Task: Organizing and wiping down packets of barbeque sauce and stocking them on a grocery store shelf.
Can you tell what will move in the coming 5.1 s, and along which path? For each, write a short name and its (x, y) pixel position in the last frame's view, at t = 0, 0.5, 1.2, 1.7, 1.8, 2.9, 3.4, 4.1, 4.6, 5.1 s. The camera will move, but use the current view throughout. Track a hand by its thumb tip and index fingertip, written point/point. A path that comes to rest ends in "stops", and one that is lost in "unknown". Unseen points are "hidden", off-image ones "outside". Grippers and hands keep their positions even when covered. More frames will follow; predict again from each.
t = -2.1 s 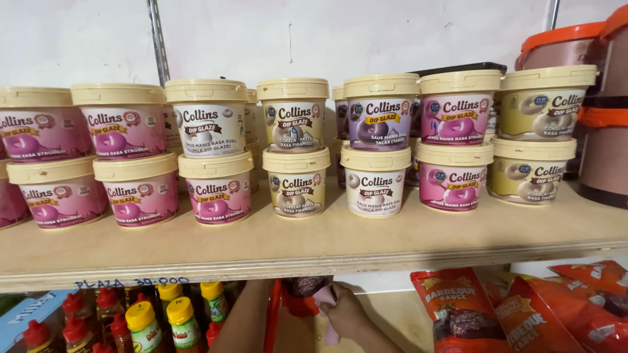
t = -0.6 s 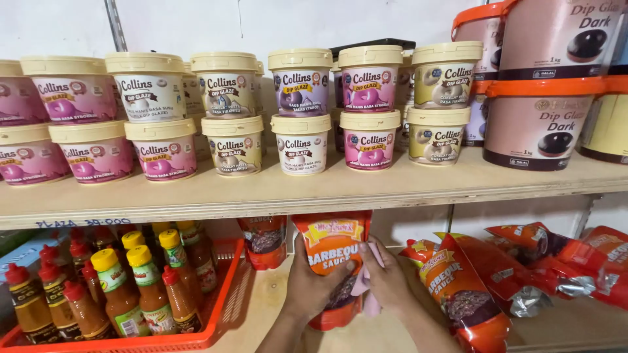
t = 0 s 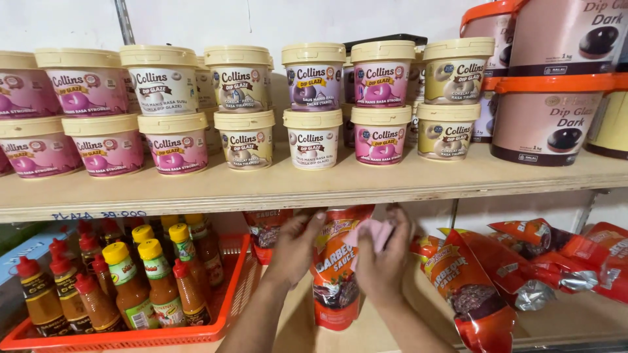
pink wiping cloth: (371, 233) (361, 246) (348, 263) hidden hidden (306, 264) (307, 265) hidden hidden hidden
red barbeque sauce pouch: (338, 267) (337, 264) (323, 260) (325, 262) (323, 263) (275, 245) (275, 244) (278, 249) (272, 236) (292, 239)
left hand: (320, 214)/(327, 220) (311, 210)/(314, 215) (328, 269)/(320, 252) (304, 253)/(303, 245) (297, 255)/(296, 251) (270, 265)/(257, 244) (282, 260)/(261, 239) (274, 224)/(252, 217) (288, 247)/(246, 229) (438, 274)/(441, 282)
right hand: (358, 225)/(371, 211) (368, 221)/(368, 203) (353, 261)/(360, 221) (353, 237)/(349, 234) (354, 233)/(347, 236) (292, 267)/(296, 253) (290, 267)/(293, 255) (312, 239)/(305, 233) (369, 240)/(379, 238) (464, 248)/(468, 259)

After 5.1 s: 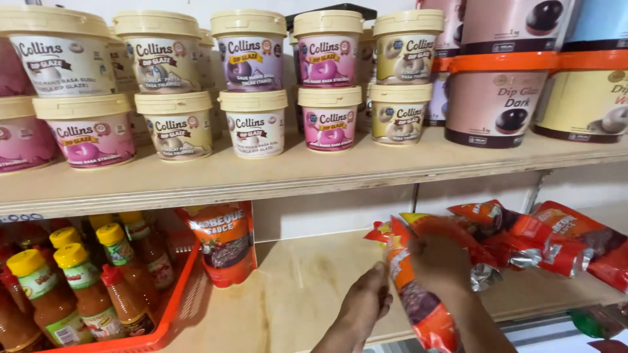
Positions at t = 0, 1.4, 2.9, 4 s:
pink wiping cloth: hidden hidden (326, 246) (338, 254)
red barbeque sauce pouch: (420, 289) (332, 267) (311, 258) (283, 270)
left hand: (382, 268)/(387, 275) (299, 213)/(300, 216) (277, 209)/(295, 219) (240, 220)/(247, 216)
right hand: (408, 239)/(414, 249) (349, 203)/(354, 202) (317, 315)/(305, 290) (320, 210)/(314, 204)

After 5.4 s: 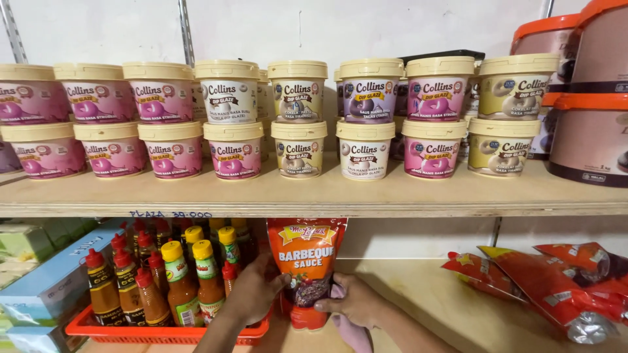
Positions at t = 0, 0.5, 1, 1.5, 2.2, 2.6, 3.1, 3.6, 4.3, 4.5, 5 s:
pink wiping cloth: (351, 329) (344, 272) (354, 260) (356, 259) (357, 266) (358, 270) (413, 294) (430, 284) (455, 268) (462, 264) (417, 263)
red barbeque sauce pouch: (545, 289) (545, 289) (545, 289) (545, 289) (545, 289) (545, 289) (545, 289) (547, 276) (472, 298) (450, 328) (428, 340)
left hand: (290, 276)/(275, 253) (274, 226)/(280, 230) (251, 203)/(255, 205) (277, 210)/(270, 201) (263, 204)/(263, 200) (280, 216)/(276, 209) (412, 306)/(411, 299) (505, 320)/(505, 318) (449, 277)/(443, 279) (434, 292)/(421, 298) (401, 293)/(401, 305)
right hand: (316, 306)/(313, 286) (343, 227)/(337, 225) (351, 216)/(352, 222) (340, 214)/(347, 203) (343, 207)/(347, 195) (364, 228)/(355, 231) (422, 277)/(415, 273) (527, 297)/(524, 256) (494, 279)/(482, 270) (465, 269)/(456, 253) (429, 276)/(412, 261)

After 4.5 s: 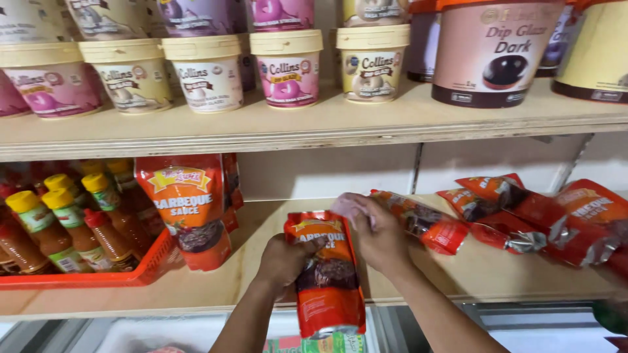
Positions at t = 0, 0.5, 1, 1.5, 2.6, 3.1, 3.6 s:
pink wiping cloth: (350, 208) (320, 208) (304, 248) (295, 244) (311, 248) (360, 245) (349, 203)
red barbeque sauce pouch: (326, 273) (310, 284) (311, 281) (308, 259) (301, 255) (304, 236) (286, 200)
left hand: (319, 238)/(311, 243) (295, 239)/(297, 251) (286, 234)/(290, 234) (278, 224)/(281, 222) (284, 215)/(292, 222) (286, 183)/(296, 187) (246, 157)/(259, 151)
right hand: (350, 213)/(346, 197) (329, 221)/(317, 207) (306, 243)/(294, 230) (311, 244)/(292, 246) (329, 239)/(318, 241) (350, 193)/(357, 198) (330, 149)/(335, 138)

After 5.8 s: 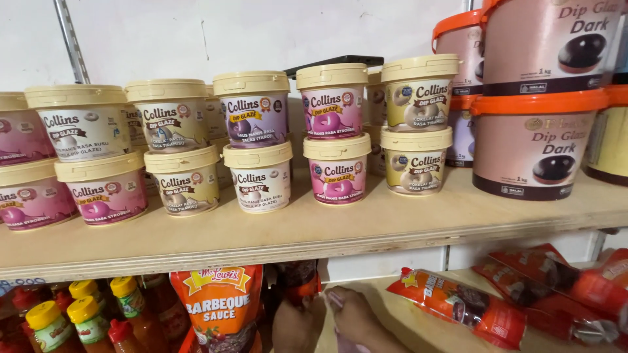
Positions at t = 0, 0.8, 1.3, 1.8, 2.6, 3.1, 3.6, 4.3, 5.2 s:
pink wiping cloth: (345, 344) (388, 352) (391, 351) (423, 297) (343, 323) (433, 271) outside hidden (411, 314)
red barbeque sauce pouch: (457, 306) outside outside (372, 336) (391, 327) (389, 331) (413, 341) (436, 326) (431, 346)
left hand: (318, 335)/(310, 329) (341, 338)/(318, 314) (363, 345)/(353, 322) outside/(344, 317) outside/(328, 318) (369, 346)/(329, 314) (328, 352)/(314, 338) (415, 344)/(379, 296) outside/(371, 315)
right hand: (329, 304)/(324, 295) outside/(357, 332) (373, 338)/(363, 319) (454, 261)/(438, 268) (350, 339)/(337, 323) (417, 298)/(413, 275) outside (446, 277)/(432, 275) (419, 329)/(401, 307)

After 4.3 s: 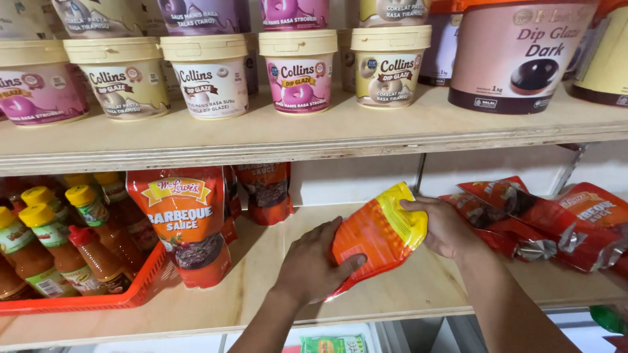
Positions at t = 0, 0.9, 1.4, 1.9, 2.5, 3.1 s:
pink wiping cloth: hidden (368, 236) (438, 250) (442, 262) (438, 255) (359, 213)
red barbeque sauce pouch: (375, 238) (372, 259) (367, 253) (365, 257) (360, 238) (312, 215)
left hand: (363, 259)/(336, 218) (356, 285)/(328, 236) (318, 240)/(289, 240) (306, 242)/(295, 252) (291, 229)/(289, 245) (327, 251)/(314, 225)
right hand: (406, 202)/(393, 200) (374, 249)/(359, 230) (407, 228)/(412, 242) (408, 242)/(420, 247) (419, 203)/(419, 206) (339, 164)/(327, 170)

